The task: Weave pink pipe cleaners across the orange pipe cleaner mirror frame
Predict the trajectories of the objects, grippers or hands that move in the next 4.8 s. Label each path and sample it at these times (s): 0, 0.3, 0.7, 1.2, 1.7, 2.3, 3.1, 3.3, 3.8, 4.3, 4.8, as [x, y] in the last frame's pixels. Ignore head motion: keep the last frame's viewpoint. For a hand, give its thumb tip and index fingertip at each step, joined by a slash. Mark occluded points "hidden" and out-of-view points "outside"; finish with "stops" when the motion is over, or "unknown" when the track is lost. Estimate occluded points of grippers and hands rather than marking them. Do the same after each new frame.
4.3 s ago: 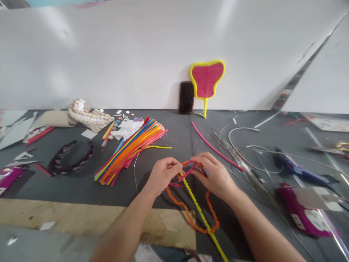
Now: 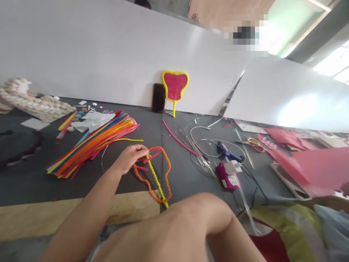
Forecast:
left hand: [149, 152]/[148, 155] [149, 153]/[148, 156] [152, 153]/[151, 158] [152, 156]/[150, 160] [154, 156]/[151, 161] [153, 157]/[151, 161] [154, 164]/[152, 157] [152, 161]/[152, 157] [151, 160]/[152, 157] [153, 159]/[152, 158] [152, 154]/[149, 156]

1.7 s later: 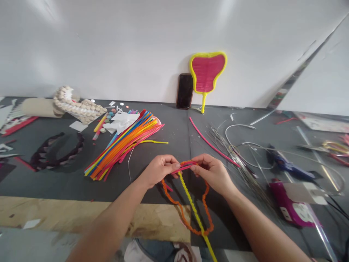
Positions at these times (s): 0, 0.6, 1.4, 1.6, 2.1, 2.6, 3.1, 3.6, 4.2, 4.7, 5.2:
bent pink pipe cleaner: [186, 166] [186, 166] [184, 165] [184, 165] [185, 165] [188, 166] [188, 165] [186, 168] [190, 171] [187, 173] [186, 170]
left hand: [183, 165]/[179, 169] [182, 166]/[179, 170] [183, 174]/[180, 164] [181, 170]/[181, 164] [180, 168]/[180, 164] [182, 168]/[180, 166] [181, 163]/[177, 163] [181, 165]/[176, 162] [182, 168]/[184, 164] [180, 170]/[182, 168] [179, 162]/[182, 161]

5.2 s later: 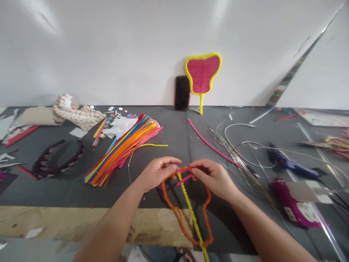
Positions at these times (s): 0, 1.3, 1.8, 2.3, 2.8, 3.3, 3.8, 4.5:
left hand: [178, 165]/[181, 164] [179, 173]/[180, 172] [177, 164]/[176, 164] [177, 166]/[177, 165] [183, 170]/[183, 170] [180, 166]/[181, 168] [179, 170]/[179, 169] [184, 174]/[182, 176]
right hand: [192, 169]/[189, 168] [194, 168]/[192, 167] [194, 163]/[193, 162] [193, 164]/[192, 164] [189, 169]/[185, 165] [191, 169]/[186, 173] [193, 166]/[189, 170] [193, 170]/[190, 176]

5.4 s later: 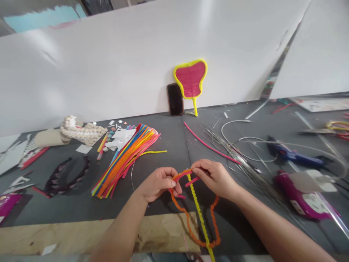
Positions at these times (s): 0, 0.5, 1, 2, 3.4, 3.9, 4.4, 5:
orange pipe cleaner frame with yellow stem: [197, 206] [196, 207] [198, 207] [196, 206] [196, 194] [194, 196] [194, 196] [193, 200]
bent pink pipe cleaner: [182, 175] [182, 177] [179, 181] [181, 177] [184, 163] stops
left hand: [178, 185]/[178, 182] [177, 185]/[178, 185] [170, 185]/[177, 185] [173, 168]/[177, 179] [174, 175]/[174, 173] [177, 176]/[174, 179] [182, 177]/[181, 179] [180, 172]/[184, 168]
right hand: [195, 168]/[191, 172] [194, 170]/[191, 175] [195, 169]/[192, 175] [194, 168]/[192, 174] [200, 158]/[198, 162] [199, 161]/[195, 165] [198, 160]/[195, 164] [197, 163]/[195, 168]

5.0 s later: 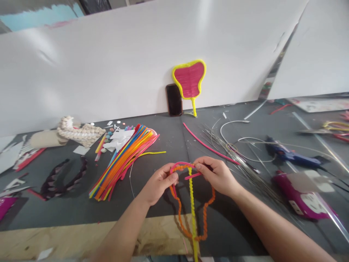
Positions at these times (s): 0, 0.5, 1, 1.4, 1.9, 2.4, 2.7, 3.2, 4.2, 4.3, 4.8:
bent pink pipe cleaner: [182, 164] [183, 165] [183, 167] [181, 168] [182, 168] [176, 170] [176, 170] [178, 169] [183, 171] [183, 171] [184, 174]
left hand: [179, 173]/[183, 170] [176, 172]/[177, 177] [165, 173]/[166, 180] [172, 172]/[177, 171] [172, 173]/[169, 179] [169, 175]/[167, 178] [173, 176]/[168, 177] [175, 172]/[176, 168] [177, 170]/[177, 171] [176, 171]/[178, 172] [174, 170]/[175, 175]

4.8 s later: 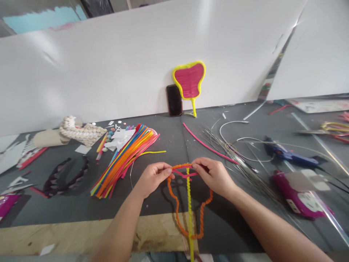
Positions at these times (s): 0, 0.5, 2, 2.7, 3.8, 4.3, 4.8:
orange pipe cleaner frame with yellow stem: [189, 200] [189, 200] [186, 213] [182, 206] [185, 212] [183, 213] [182, 211]
bent pink pipe cleaner: [183, 173] [184, 171] [184, 183] [182, 177] [185, 174] [183, 177] [182, 180]
left hand: [173, 169]/[174, 174] [172, 167]/[172, 175] [182, 176]/[183, 177] [177, 169]/[178, 175] [184, 176]/[184, 178] [179, 179]/[180, 182] [177, 175]/[177, 180]
right hand: [195, 164]/[192, 169] [195, 164]/[191, 168] [188, 176]/[185, 180] [191, 177]/[185, 167] [188, 174]/[187, 177] [188, 176]/[185, 178] [187, 177]/[185, 173]

